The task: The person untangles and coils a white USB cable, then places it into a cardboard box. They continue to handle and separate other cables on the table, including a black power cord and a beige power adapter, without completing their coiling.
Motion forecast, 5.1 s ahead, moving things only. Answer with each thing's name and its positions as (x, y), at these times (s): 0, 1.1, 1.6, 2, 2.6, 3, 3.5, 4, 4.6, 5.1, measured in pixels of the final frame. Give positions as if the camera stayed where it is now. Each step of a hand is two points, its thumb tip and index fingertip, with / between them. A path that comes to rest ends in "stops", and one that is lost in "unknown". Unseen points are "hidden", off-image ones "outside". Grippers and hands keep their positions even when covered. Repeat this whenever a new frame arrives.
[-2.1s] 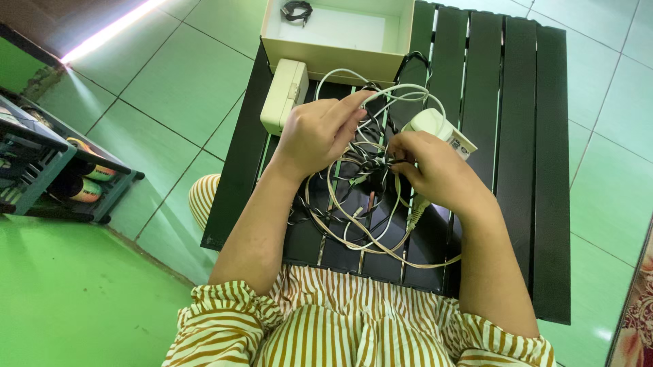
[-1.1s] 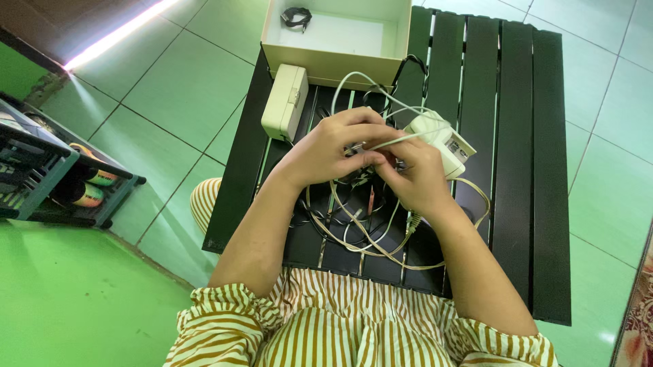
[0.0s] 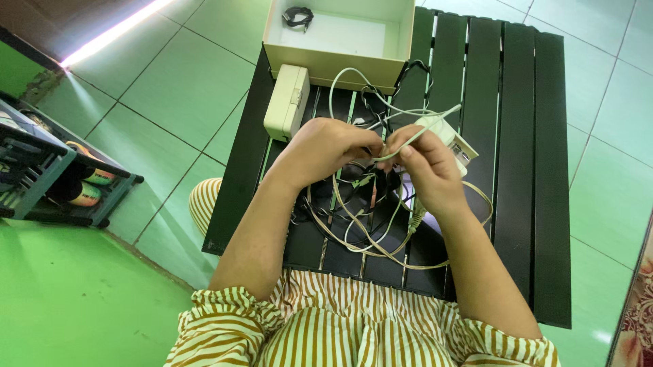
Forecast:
white USB cable: (405, 133) (417, 133) (410, 124) (399, 146) (376, 127) (378, 123) (383, 117) (392, 119) (390, 131) (393, 133)
left hand: (370, 160)/(376, 148) (369, 154)/(372, 144) (377, 125)/(383, 108) (414, 133)/(421, 86) (355, 111)/(355, 54) (361, 112)/(361, 57) (368, 111)/(376, 83) (381, 123)/(402, 103) (385, 142)/(404, 128) (384, 138)/(392, 135)
right hand: (403, 149)/(394, 149) (399, 146)/(400, 139) (399, 174)/(379, 157) (395, 195)/(401, 183) (490, 173)/(412, 136) (557, 150)/(444, 113) (435, 119)/(427, 110) (416, 127)/(414, 121) (408, 133)/(414, 126) (412, 138)/(419, 129)

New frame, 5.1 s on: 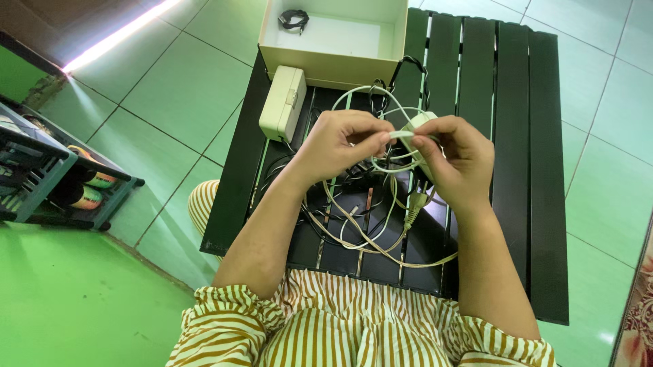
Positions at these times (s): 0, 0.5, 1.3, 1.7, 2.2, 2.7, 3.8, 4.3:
white USB cable: (393, 133) (394, 145) (405, 130) (377, 105) (408, 145) (414, 113) (401, 140) (403, 141)
left hand: (384, 138)/(392, 135) (387, 153)/(401, 144) (381, 128)/(388, 136) (317, 87)/(334, 91) (318, 98)/(333, 100) (325, 87)/(337, 89) (375, 114)/(398, 118) (389, 128)/(401, 112)
right hand: (411, 138)/(418, 129) (402, 145)/(409, 140) (451, 128)/(452, 127) (415, 131)/(424, 107) (470, 131)/(474, 122) (526, 113)/(526, 94) (427, 123)/(428, 122) (429, 121)/(432, 111)

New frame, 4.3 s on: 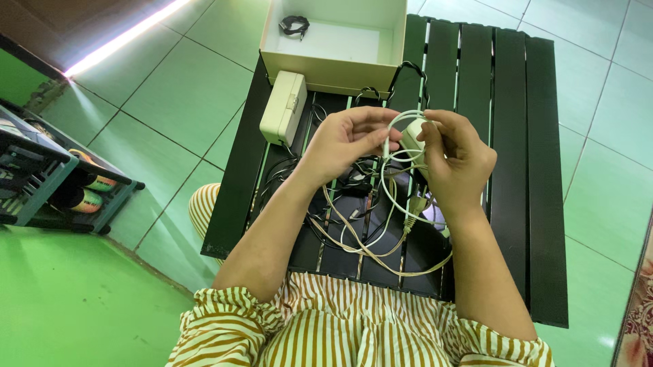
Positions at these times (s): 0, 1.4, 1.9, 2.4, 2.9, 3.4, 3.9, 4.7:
white USB cable: (401, 143) (396, 154) (389, 155) (395, 147) (400, 150) (384, 135) (388, 149) (392, 157)
left hand: (387, 130)/(398, 114) (386, 128)/(397, 126) (378, 123)/(391, 135) (373, 111)/(380, 130) (373, 112)/(375, 132) (344, 98)/(358, 117) (370, 108)/(387, 109) (380, 128)/(393, 140)
right hand: (426, 123)/(429, 113) (410, 134)/(410, 122) (408, 141)/(407, 133) (408, 137)/(406, 114) (429, 131)/(418, 123) (389, 158)/(404, 125) (406, 150)/(403, 132) (406, 142)/(407, 131)

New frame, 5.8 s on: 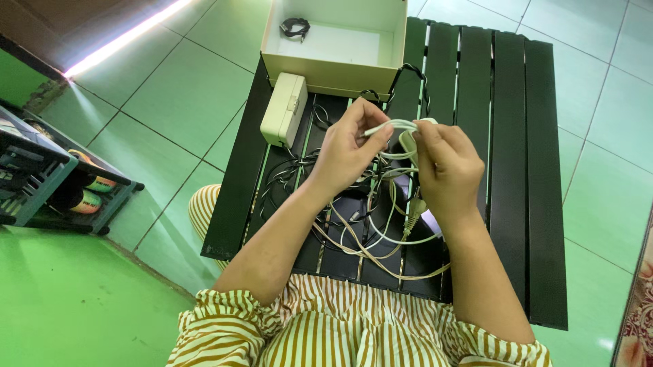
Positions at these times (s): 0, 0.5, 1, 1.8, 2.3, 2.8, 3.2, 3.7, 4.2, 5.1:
white USB cable: (398, 148) (398, 150) (397, 139) (398, 143) (400, 154) (397, 140) (399, 153) (392, 138) (389, 137) (403, 126)
left hand: (389, 128)/(385, 123) (397, 133)/(392, 133) (374, 110)/(386, 124) (372, 115)/(380, 127) (387, 124)/(393, 139) (371, 113)/(378, 134) (384, 122)/(391, 143) (359, 106)/(367, 127) (354, 103)/(364, 124) (364, 114)/(376, 133)
right hand: (417, 134)/(417, 122) (411, 140)/(412, 123) (414, 136)/(414, 119) (418, 139)/(421, 124) (420, 139)/(414, 127) (421, 140)/(429, 131) (414, 146)/(416, 137) (421, 169)/(406, 144) (405, 168)/(412, 135) (423, 136)/(428, 107)

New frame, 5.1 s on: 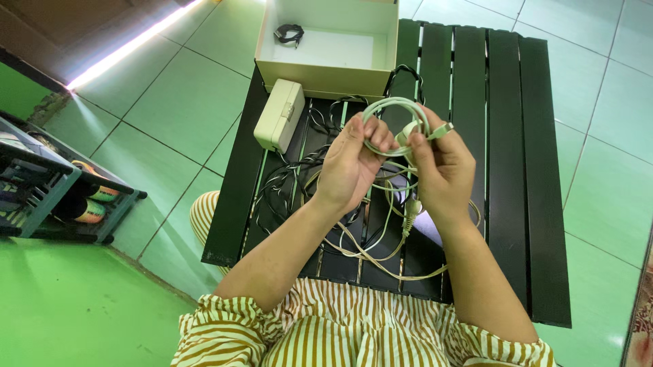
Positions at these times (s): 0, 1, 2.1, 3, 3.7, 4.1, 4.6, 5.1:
white USB cable: (394, 127) (387, 131) (394, 138) (413, 155) (409, 153) (395, 151) (377, 137) (390, 139)
left hand: (354, 116)/(367, 135) (351, 111)/(359, 120) (366, 125)/(377, 130) (394, 142)/(391, 158) (389, 136)/(388, 142) (381, 127)/(385, 140) (349, 108)/(357, 128) (366, 127)/(377, 131)
right hand: (414, 136)/(418, 108) (420, 137)/(426, 133) (425, 132)/(430, 127) (479, 115)/(480, 121) (478, 109)/(475, 118) (430, 127)/(420, 94) (387, 153)/(399, 138) (414, 135)/(417, 128)

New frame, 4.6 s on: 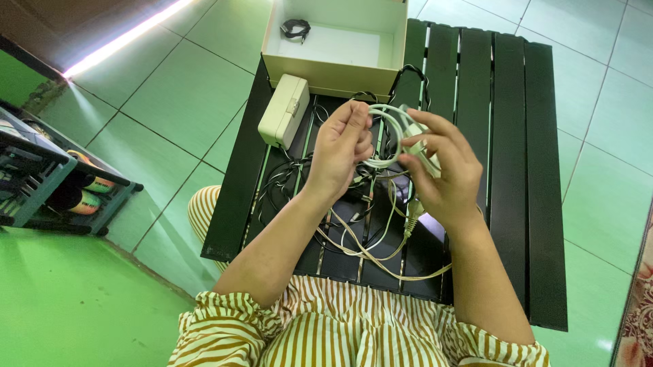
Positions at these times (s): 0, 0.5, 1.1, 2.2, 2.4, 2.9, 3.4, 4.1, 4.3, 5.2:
white USB cable: (386, 136) (399, 138) (393, 140) (384, 130) (392, 126) (393, 151) (392, 148) (388, 143) stops
left hand: (359, 106)/(366, 126) (376, 125)/(386, 130) (381, 120)/(385, 128) (349, 105)/(364, 121) (355, 113)/(370, 128) (387, 129)/(387, 147) (378, 123)/(383, 147) (377, 117)/(377, 142) (374, 114)/(377, 140) (370, 113)/(368, 100)
right hand: (396, 152)/(408, 137) (424, 136)/(427, 129) (414, 152)/(405, 138) (394, 157)/(407, 133) (410, 145)/(421, 127) (406, 153)/(404, 137) (412, 147)/(403, 127) (403, 145)/(407, 122) (405, 143)/(406, 121) (409, 142)/(410, 113)

